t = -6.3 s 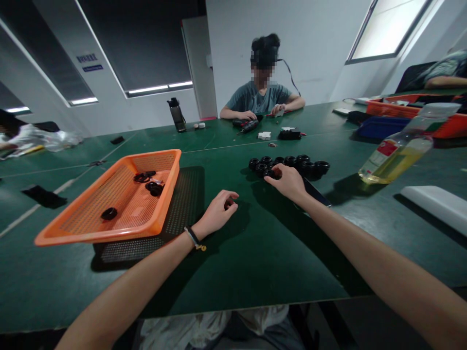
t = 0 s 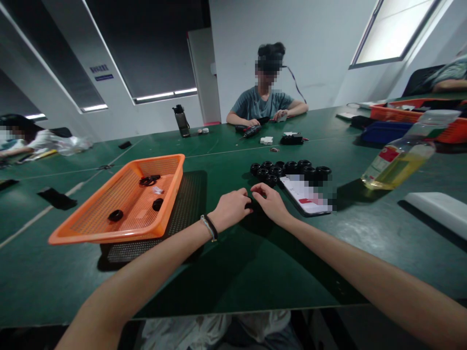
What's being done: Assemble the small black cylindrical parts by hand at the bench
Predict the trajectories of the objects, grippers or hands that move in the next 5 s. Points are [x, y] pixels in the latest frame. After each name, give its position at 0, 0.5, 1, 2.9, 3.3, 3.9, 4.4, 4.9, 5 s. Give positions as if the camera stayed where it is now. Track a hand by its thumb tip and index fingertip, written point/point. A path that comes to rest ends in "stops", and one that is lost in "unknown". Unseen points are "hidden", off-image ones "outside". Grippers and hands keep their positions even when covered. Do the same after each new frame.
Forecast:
small black cylindrical part: [158, 204] [158, 204] [154, 207] [155, 208] [155, 208] [194, 211] [228, 213] [226, 208] [226, 206]
left hand: [252, 211]/[248, 207] [228, 182]/[222, 175] [163, 208]/[163, 210] [139, 201]/[120, 203] [140, 191]/[146, 193] [229, 221]/[243, 220] [236, 216]/[244, 208] [233, 214]/[233, 204] [233, 212]/[235, 200]
right hand: [254, 193]/[252, 193] [250, 193]/[248, 195] [241, 202]/[241, 197] [240, 205]/[239, 199] [240, 206]/[240, 196] [242, 205]/[242, 196] [241, 205]/[241, 195] [243, 203]/[244, 198] [243, 202]/[244, 198]

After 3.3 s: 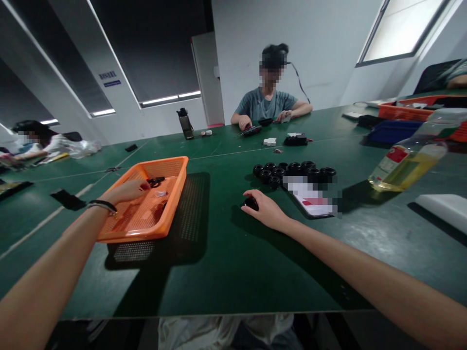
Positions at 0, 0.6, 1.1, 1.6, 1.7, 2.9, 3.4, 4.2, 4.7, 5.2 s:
small black round part: [251, 203] [252, 202] [252, 202] [253, 201] [254, 201] [241, 202] stops
small black cylindrical part: [160, 209] [197, 212] [230, 215] [228, 209] [228, 207] [230, 203] stops
left hand: [145, 193]/[150, 194] [230, 223]/[245, 221] [238, 218]/[246, 210] [236, 216]/[235, 206] [235, 214]/[237, 202] [236, 209]/[234, 198] [238, 212]/[236, 200] [238, 213]/[236, 202] [235, 208]/[237, 199] [235, 210]/[236, 200]

